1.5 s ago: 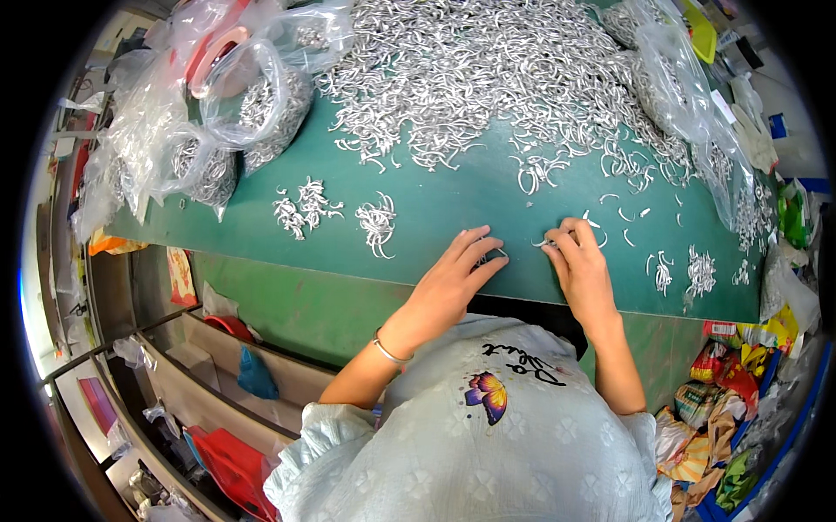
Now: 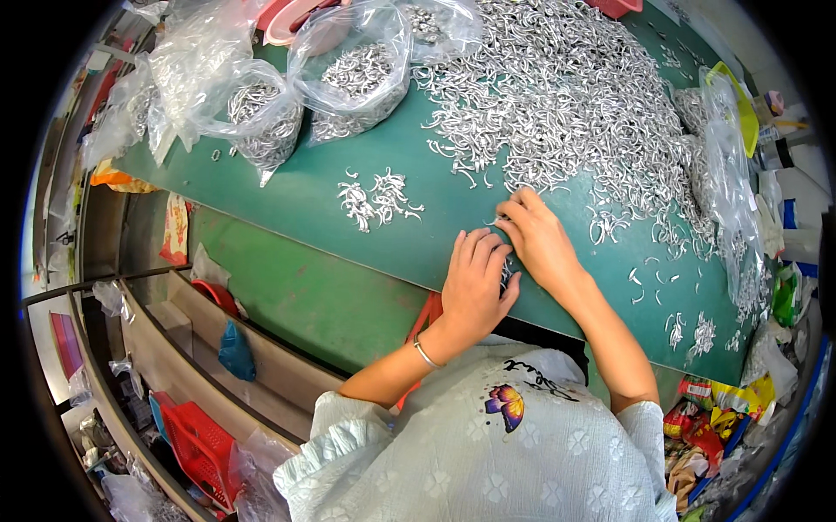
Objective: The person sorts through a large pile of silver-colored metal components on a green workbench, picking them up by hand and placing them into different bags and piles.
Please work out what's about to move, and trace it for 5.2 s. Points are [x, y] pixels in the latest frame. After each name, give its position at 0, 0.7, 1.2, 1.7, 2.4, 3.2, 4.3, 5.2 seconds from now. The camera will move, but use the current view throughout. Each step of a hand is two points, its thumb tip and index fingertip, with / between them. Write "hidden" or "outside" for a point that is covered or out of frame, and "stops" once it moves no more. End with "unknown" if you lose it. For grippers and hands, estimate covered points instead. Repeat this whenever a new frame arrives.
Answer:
small bunch of curved silver metal pieces: [504, 271] [504, 258] hidden hidden hidden [584, 288] hidden hidden
left hand: [514, 276]/[509, 247] [509, 265]/[506, 233] [567, 291]/[587, 261] [563, 302]/[588, 292] [576, 297]/[592, 290] [587, 301]/[602, 288] [576, 302]/[594, 296] [564, 291]/[584, 284]
right hand: [500, 224]/[501, 213] [528, 205]/[517, 182] [606, 290]/[615, 278] [624, 304]/[632, 300] [651, 273]/[659, 268] [658, 256]/[663, 255] [657, 248]/[662, 244] [639, 275]/[646, 259]

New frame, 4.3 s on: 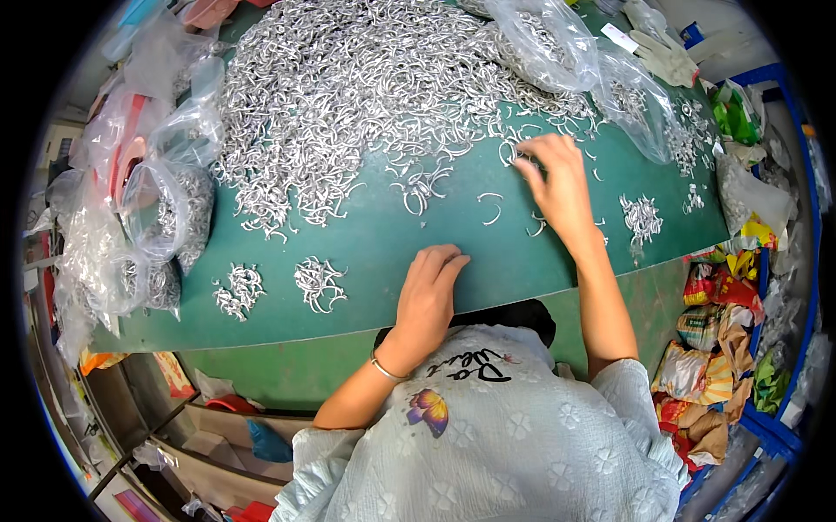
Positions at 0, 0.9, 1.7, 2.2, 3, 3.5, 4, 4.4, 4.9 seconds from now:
left hand: [452, 273]/[464, 258] [432, 270]/[443, 255] [420, 276]/[432, 260] [421, 276]/[431, 262] [411, 283]/[414, 268] [394, 287]/[395, 267] [399, 281]/[397, 265] [410, 258]/[405, 234] [423, 253]/[418, 221]
right hand: [518, 163]/[521, 155] [506, 206]/[503, 186] [441, 207]/[437, 191] [450, 174]/[447, 155] [404, 203]/[396, 189] [431, 222]/[433, 212] [418, 207]/[416, 197] [432, 210]/[429, 197] [449, 223]/[445, 215]

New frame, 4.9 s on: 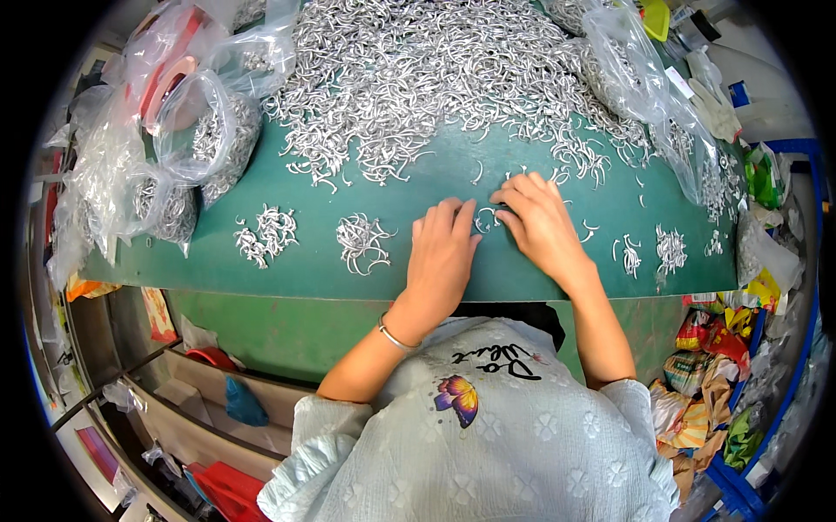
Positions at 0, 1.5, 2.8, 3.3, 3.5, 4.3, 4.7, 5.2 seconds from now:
small bunch of curved silver metal pieces: hidden [425, 248] [420, 256] [424, 261] [426, 264] [431, 265] [434, 285] [442, 287]
pinch of short silver metal pieces: hidden [473, 234] [478, 228] [494, 220] [496, 213] [488, 211] [317, 208] [301, 219]
left hand: [471, 235]/[475, 203] [424, 273]/[434, 247] [414, 264]/[421, 247] [415, 269]/[423, 250] [416, 270]/[425, 251] [419, 273]/[432, 254] [421, 292]/[433, 276] [432, 295]/[445, 279]
right hand: [503, 212]/[501, 203] [481, 246]/[482, 237] [490, 236]/[487, 219] [502, 223]/[501, 212] [504, 219]/[506, 208] [495, 214]/[494, 205] [342, 206]/[336, 196] [334, 198]/[326, 191]

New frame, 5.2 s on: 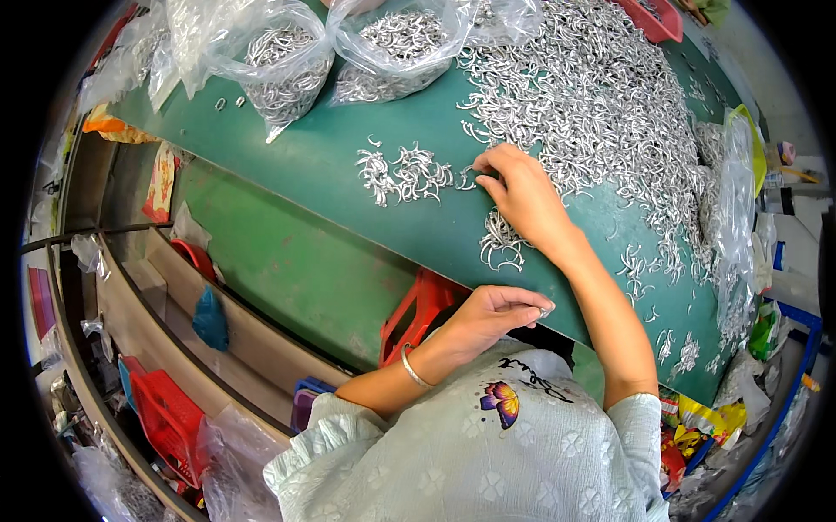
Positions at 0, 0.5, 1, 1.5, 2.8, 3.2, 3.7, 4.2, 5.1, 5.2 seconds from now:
small bunch of curved silver metal pieces: [543, 311] [540, 313] [558, 324] [557, 318] [576, 285] [616, 315] [618, 324] [599, 322] [584, 316] [577, 310]
left hand: [533, 314]/[547, 305] [529, 315]/[545, 309] [545, 320]/[559, 313] [548, 313]/[561, 309] [572, 277]/[577, 275] [614, 308]/[618, 309] [622, 306]/[629, 312] [609, 310]/[615, 308] [595, 290]/[603, 295] [584, 286]/[593, 287]
right hand: [483, 179]/[478, 167] [600, 225]/[598, 213] [593, 283]/[600, 278] [577, 277]/[582, 269] [750, 295]/[746, 282] [653, 368]/[662, 358] [644, 341]/[657, 331] [639, 320]/[648, 317] [631, 308]/[636, 306] [620, 298]/[625, 295]

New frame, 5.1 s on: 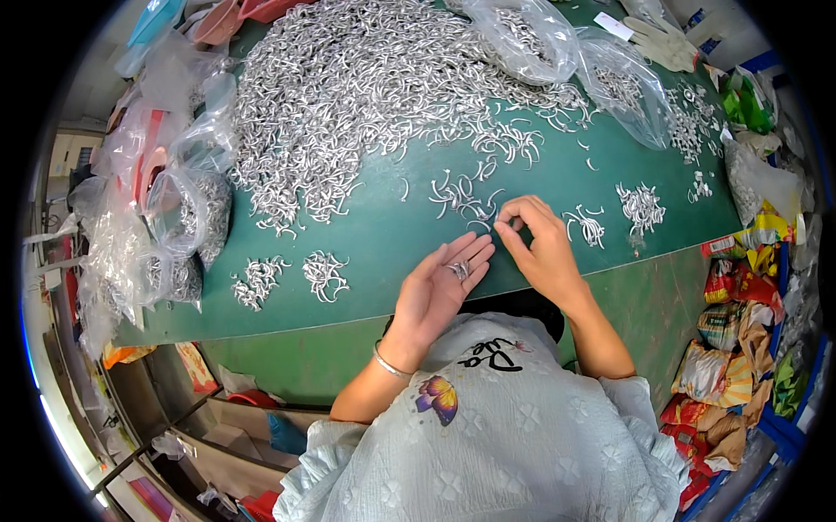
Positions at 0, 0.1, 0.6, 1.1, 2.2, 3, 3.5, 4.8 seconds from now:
small bunch of curved silver metal pieces: [458, 270] [449, 271] [428, 258] [443, 244] [427, 256] [421, 246] [428, 245] [443, 251]
left hand: [443, 244]/[472, 234] [431, 249]/[456, 236] [438, 257]/[435, 243] [437, 249]/[431, 248] [422, 265]/[416, 262] [418, 254]/[414, 251] [426, 252]/[420, 249] [443, 260]/[436, 245]
right hand: [497, 227]/[501, 222] [475, 229]/[478, 223] [465, 218]/[467, 204] [475, 195]/[472, 175] [497, 138]/[491, 131] [498, 196]/[506, 192] [449, 250]/[452, 243] [428, 199]/[425, 187]

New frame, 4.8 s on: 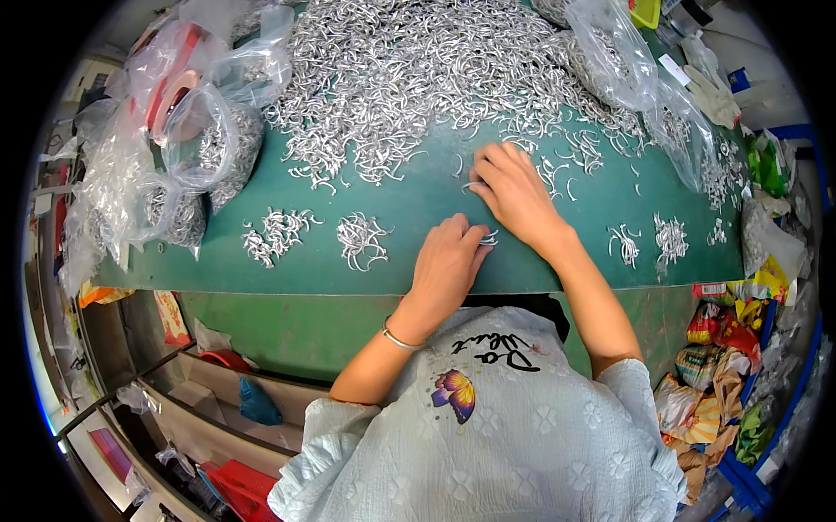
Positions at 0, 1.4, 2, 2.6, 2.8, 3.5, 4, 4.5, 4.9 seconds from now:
small bunch of curved silver metal pieces: [487, 240] [484, 251] [482, 251] [480, 251] stops
left hand: [485, 249]/[482, 232] [482, 261]/[481, 246] [481, 259]/[478, 250] [480, 259]/[476, 250] stops
right hand: [481, 185]/[482, 172] [522, 200]/[521, 177] [544, 174]/[562, 142] [530, 119]/[529, 99] [487, 158]/[501, 123] [538, 160]/[552, 117] [511, 166]/[511, 154] [600, 137]/[591, 109] [542, 168]/[546, 162]

